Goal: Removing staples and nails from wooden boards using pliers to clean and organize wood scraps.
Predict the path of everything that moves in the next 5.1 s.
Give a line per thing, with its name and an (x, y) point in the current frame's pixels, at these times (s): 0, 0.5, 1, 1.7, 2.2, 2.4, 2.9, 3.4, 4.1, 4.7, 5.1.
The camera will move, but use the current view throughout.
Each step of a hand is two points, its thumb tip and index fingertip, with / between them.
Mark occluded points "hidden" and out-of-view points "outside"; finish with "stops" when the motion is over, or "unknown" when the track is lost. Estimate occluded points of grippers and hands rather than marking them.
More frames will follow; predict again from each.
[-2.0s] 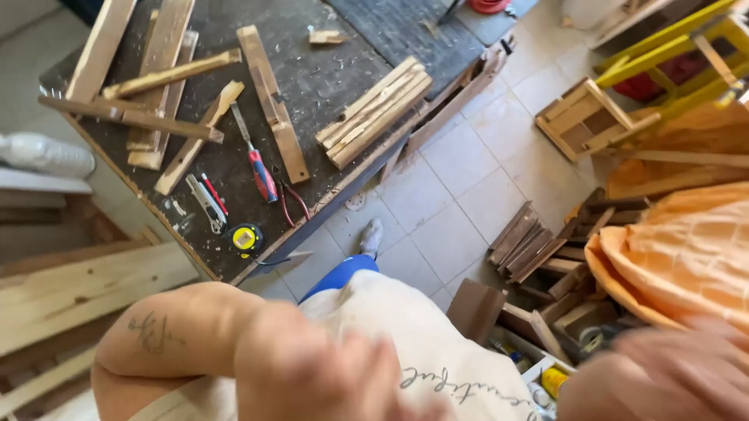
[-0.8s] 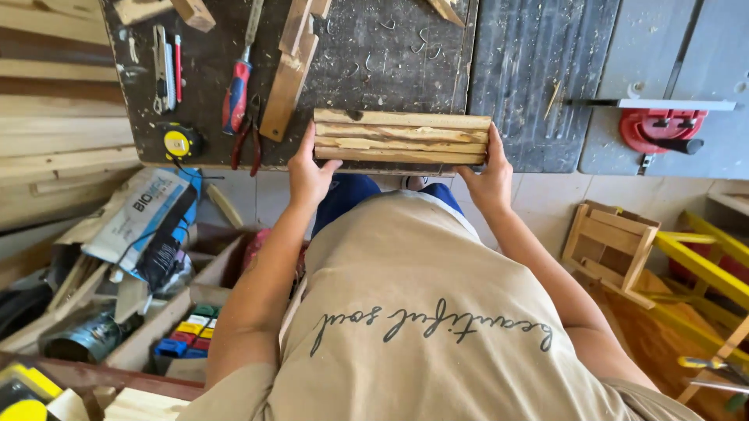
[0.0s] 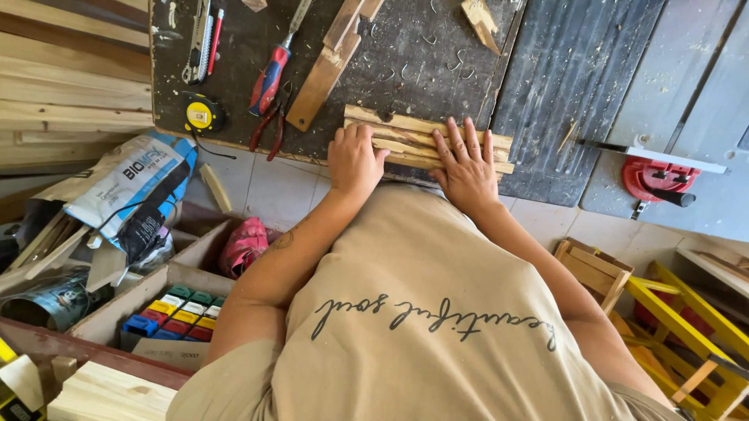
bundle of wooden slats: (427, 140) (431, 141) (420, 143) (436, 131) outside outside outside stops
small broken wood chunk: (481, 25) (481, 25) (481, 25) (481, 25) (481, 25) (481, 25) (450, 36) (239, 68) (232, 62) stops
pile of bent staples: (426, 61) (426, 61) (426, 61) (426, 61) (426, 61) (426, 61) (426, 61) (426, 61) (426, 61) (427, 94) (427, 116)
left hand: (387, 154)/(371, 140) (378, 146)/(371, 140) (328, 131)/(312, 114) (321, 106)/(295, 76) (349, 111)/(344, 100) (350, 115)/(347, 105) (377, 136)/(367, 117) (236, 70)/(223, 65) (367, 121)/(348, 84) (422, 120)/(431, 78) (423, 148)/(444, 112)
right hand: (428, 171)/(434, 132) (428, 173)/(433, 132) (431, 176)/(444, 127) (453, 170)/(464, 114) outside (534, 3)/outside (449, 58)/(457, 35) (445, 82)/(461, 52) (392, 54)/(397, 16) (411, 165)/(407, 163) (386, 190)/(369, 195)

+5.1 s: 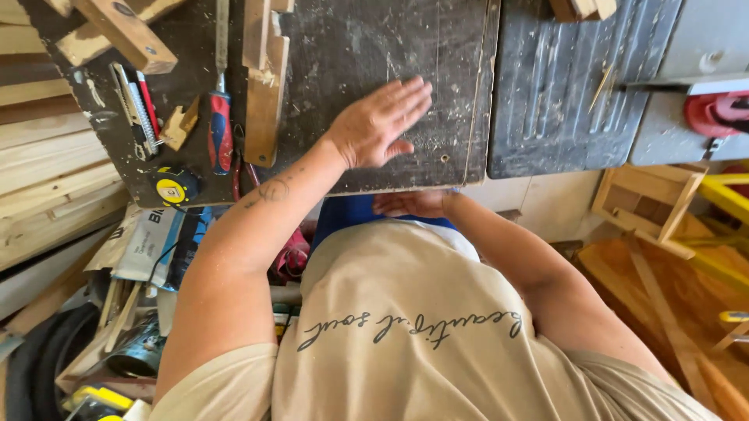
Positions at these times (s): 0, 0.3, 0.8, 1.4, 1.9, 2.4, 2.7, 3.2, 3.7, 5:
pile of bent staples: (402, 132) (413, 147) (435, 164) hidden hidden hidden hidden (457, 211) (661, 293) outside
thin wood splinter: (602, 87) (602, 87) (602, 87) (602, 87) (602, 87) (602, 87) (602, 87) (602, 87) (578, 61) outside
left hand: (416, 153)/(431, 99) (388, 180)/(390, 128) (426, 193)/(437, 142) (426, 222)/(451, 188) (399, 223)/(417, 195) (409, 221)/(429, 196) (388, 234)/(406, 206) (438, 244)/(435, 230) (555, 57)/(542, 52) outside
right hand: (390, 193)/(374, 202) (391, 174)/(371, 184) (401, 176)/(379, 186) (413, 164)/(405, 178) (410, 160)/(402, 166) (409, 153)/(394, 160) (403, 141)/(388, 150) (453, 188)/(439, 189) (659, 264)/(649, 261) outside

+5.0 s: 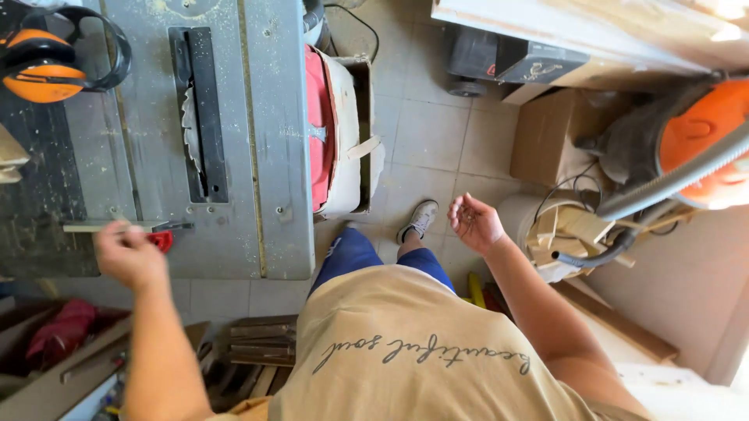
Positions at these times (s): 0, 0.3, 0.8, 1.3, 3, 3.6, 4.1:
pile of bent staples: (467, 219) (428, 123) (340, 8) hidden hidden hidden hidden
thin wood splinter: (143, 227) (214, 248) (265, 174) hidden hidden hidden hidden
left hand: (130, 234)/(120, 223) (223, 258)/(220, 253) (275, 191)/(275, 191) (305, 90)/(304, 94) (319, 113)/(320, 114) (336, 137)/(340, 139) (354, 154)/(361, 162)
right hand: (463, 193)/(456, 202) (424, 96)/(418, 105) outside outside (265, 118)/(223, 108) (145, 10)/outside outside

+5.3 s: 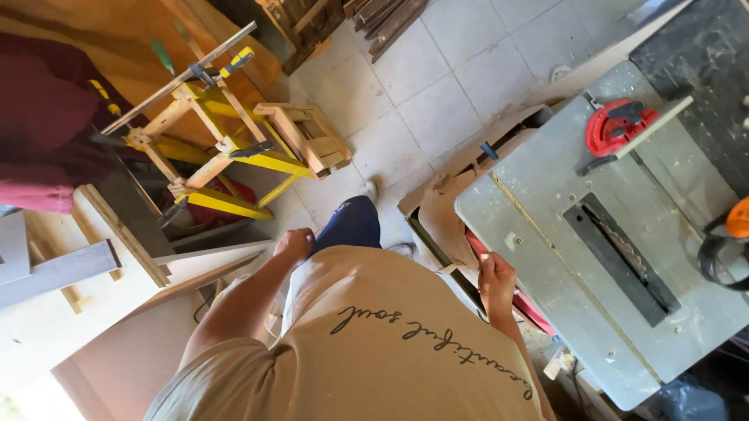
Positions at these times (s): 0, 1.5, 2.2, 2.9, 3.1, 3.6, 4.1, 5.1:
left hand: (313, 242)/(314, 241) outside outside outside outside outside outside outside
right hand: (484, 255)/(477, 273) outside (532, 15)/(526, 17) (513, 23)/(515, 25) (519, 22)/(522, 21) (515, 31)/(516, 36) outside outside

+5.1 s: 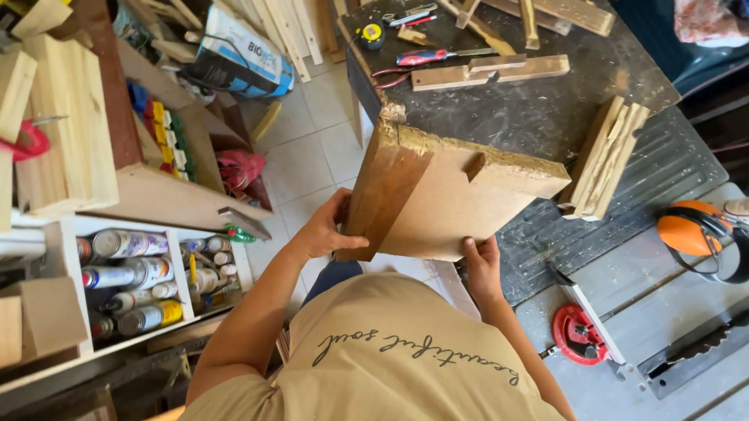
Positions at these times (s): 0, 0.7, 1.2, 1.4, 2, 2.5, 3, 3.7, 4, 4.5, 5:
fiberboard panel with wooden edge strip: (451, 196) (466, 176) (486, 193) (490, 193) (474, 140) (468, 167) (449, 185) (463, 190) (462, 191) (453, 184) (448, 175)
left hand: (367, 247)/(362, 203) (368, 160)/(378, 122) (396, 157)/(417, 125) (412, 155)/(434, 126) (468, 136)/(475, 95) (455, 158)/(492, 148) (435, 169)/(466, 147) (394, 130)/(407, 78) (396, 130)/(406, 75) (400, 121)/(410, 65) (403, 113)/(413, 61)
right hand: (469, 237)/(473, 226) (475, 212)/(483, 206) (483, 235)/(496, 229) (487, 243)/(500, 237) (470, 249)/(468, 246) (484, 247)/(492, 246) (504, 243)/(510, 244) (513, 248)/(522, 250) (510, 249)/(528, 251) (505, 247)/(525, 247) (502, 238)/(524, 235)

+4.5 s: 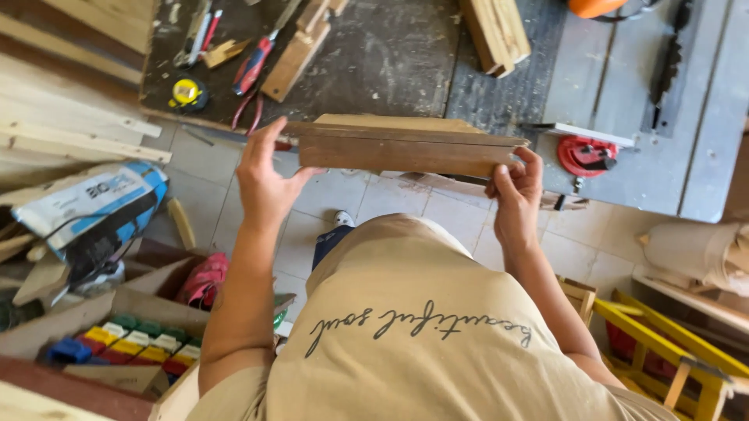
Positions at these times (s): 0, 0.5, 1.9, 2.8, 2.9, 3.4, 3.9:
fiberboard panel with wooden edge strip: (400, 145) (401, 140) (416, 73) (402, 115) (406, 120) (404, 109) (389, 103)
left hand: (325, 167)/(282, 119) (320, 159)/(280, 111) (356, 99)/(353, 44) (353, 149)/(332, 143) (359, 150)/(340, 147) (363, 134)/(342, 144) (326, 166)/(316, 165)
right hand: (503, 168)/(518, 152) (495, 165)/(508, 144) (493, 181)/(489, 181) (465, 189)/(465, 184) (463, 188)/(465, 183) (446, 186)/(445, 187) (432, 181)/(433, 182)

